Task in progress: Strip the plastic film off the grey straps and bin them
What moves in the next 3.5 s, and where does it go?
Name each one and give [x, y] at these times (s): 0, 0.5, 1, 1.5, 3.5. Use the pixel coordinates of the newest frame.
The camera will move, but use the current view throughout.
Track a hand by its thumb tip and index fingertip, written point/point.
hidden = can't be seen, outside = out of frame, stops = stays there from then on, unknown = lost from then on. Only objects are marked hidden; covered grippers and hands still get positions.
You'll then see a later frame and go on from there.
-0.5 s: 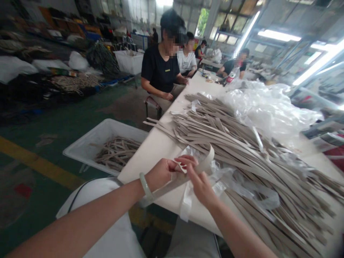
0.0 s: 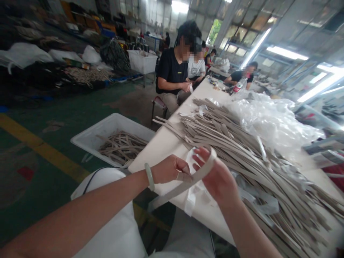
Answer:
grey strap in clear film: [204, 169] [230, 179] [231, 186] [236, 180] [202, 136]
left hand: [194, 182]/[190, 181] [193, 186]/[189, 186] [195, 187]/[191, 186] [201, 190]/[196, 189] [178, 130]/[190, 133]
right hand: [212, 159]/[200, 151] [246, 164]/[230, 168] [245, 178]/[223, 177] [247, 166]/[229, 167] [194, 152]/[195, 157]

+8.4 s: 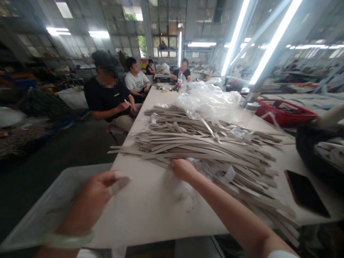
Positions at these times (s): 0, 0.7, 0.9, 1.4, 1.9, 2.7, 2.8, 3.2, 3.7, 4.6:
grey strap: hidden [169, 153] [159, 166] [156, 174] [158, 173] [165, 174] [160, 180] [165, 176] [152, 185] [139, 205]
clear plastic film sleeve: [180, 185] [109, 228] [101, 240] [100, 250] [98, 255] [109, 253] [112, 257] [132, 225] [124, 240] [112, 253]
left hand: [136, 182]/[131, 185] [141, 185]/[132, 192] [138, 185]/[128, 193] [142, 188]/[132, 195] [142, 190]/[130, 195] [142, 191]/[140, 195] [146, 191]/[143, 195] [149, 197]/[146, 201] [154, 200]/[154, 205] [123, 221]/[140, 222]
right hand: [171, 168]/[172, 165] [153, 157]/[152, 157] [154, 167]/[155, 169] [156, 174]/[161, 177] [159, 173]/[163, 176] [168, 174]/[170, 177] [165, 178]/[166, 180] [164, 172]/[160, 174] [153, 181]/[157, 184] [158, 200]/[159, 185]

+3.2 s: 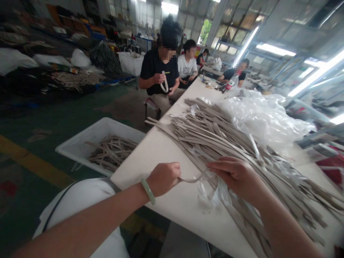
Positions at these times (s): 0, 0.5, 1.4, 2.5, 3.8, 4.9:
grey strap: [207, 171] [199, 173] [180, 182] [191, 200] [171, 150] [164, 171]
clear plastic film sleeve: [159, 192] [159, 202] [148, 206] [176, 201] [169, 149] [164, 163]
left hand: [178, 178]/[175, 180] [198, 187]/[191, 190] [175, 190]/[175, 196] [196, 204]/[185, 209] [176, 148]/[177, 153] [174, 150]/[174, 155]
right hand: [214, 167]/[206, 167] [208, 171]/[206, 175] [200, 189]/[199, 176] [207, 206]/[215, 209] [172, 195]/[170, 194] [166, 206]/[161, 214]

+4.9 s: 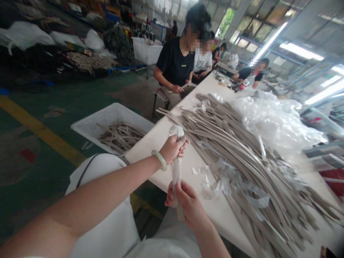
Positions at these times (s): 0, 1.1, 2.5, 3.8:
grey strap: [177, 154] [207, 155] [190, 152] [177, 158]
clear plastic film sleeve: [177, 147] [211, 146] [190, 145] [178, 148]
left hand: [187, 137]/[187, 142] [198, 174]/[189, 174] [195, 173]/[192, 182] [182, 144]/[181, 148]
right hand: [177, 182]/[171, 189] [206, 155]/[203, 160] [190, 171]/[188, 177] [181, 180]/[179, 190]

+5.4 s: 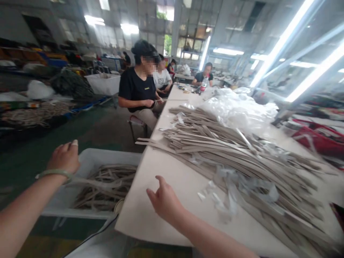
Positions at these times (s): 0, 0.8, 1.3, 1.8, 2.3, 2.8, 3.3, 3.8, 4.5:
grey strap: hidden hidden hidden hidden hidden hidden [219, 148] [240, 165] [247, 181]
clear plastic film sleeve: hidden [213, 184] [215, 195] [217, 211] [221, 235] [202, 219] [177, 220] [172, 229] [175, 231]
left hand: [82, 154]/[88, 146] [199, 192]/[198, 192] unknown
right hand: [149, 189]/[154, 178] [230, 176]/[228, 163] [235, 175]/[228, 160] [224, 234]/[212, 195] [210, 206]/[200, 223] [202, 163]/[199, 160] [202, 151]/[200, 152] [237, 169]/[230, 166] [247, 183]/[241, 184]

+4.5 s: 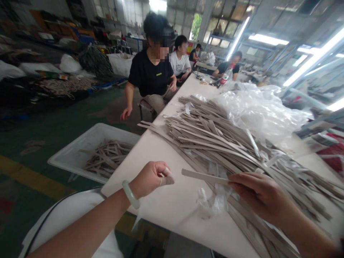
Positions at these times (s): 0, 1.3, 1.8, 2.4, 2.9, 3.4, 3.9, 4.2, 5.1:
grey strap: [234, 183] [226, 189] [228, 190] [226, 192] [224, 190] [225, 178] [216, 182] [205, 187] [191, 196]
clear plastic film sleeve: [144, 208] [154, 205] [154, 206] [152, 208] [149, 211] [150, 213] [169, 204] [164, 199] [145, 218]
left hand: [178, 181]/[171, 182] [178, 197]/[173, 193] [178, 199]/[173, 195] [181, 201]/[179, 197] [183, 195]/[180, 198] [188, 199]/[183, 200] [183, 202]/[178, 207] [180, 198]/[176, 203] [184, 210]/[180, 213]
right hand: [233, 185]/[227, 185] [232, 191]/[229, 192] [231, 191]/[229, 194] [228, 192]/[231, 197] [225, 187]/[229, 194] [196, 191]/[201, 195] [197, 194]/[200, 196] [206, 186]/[212, 193] [205, 187]/[217, 192]

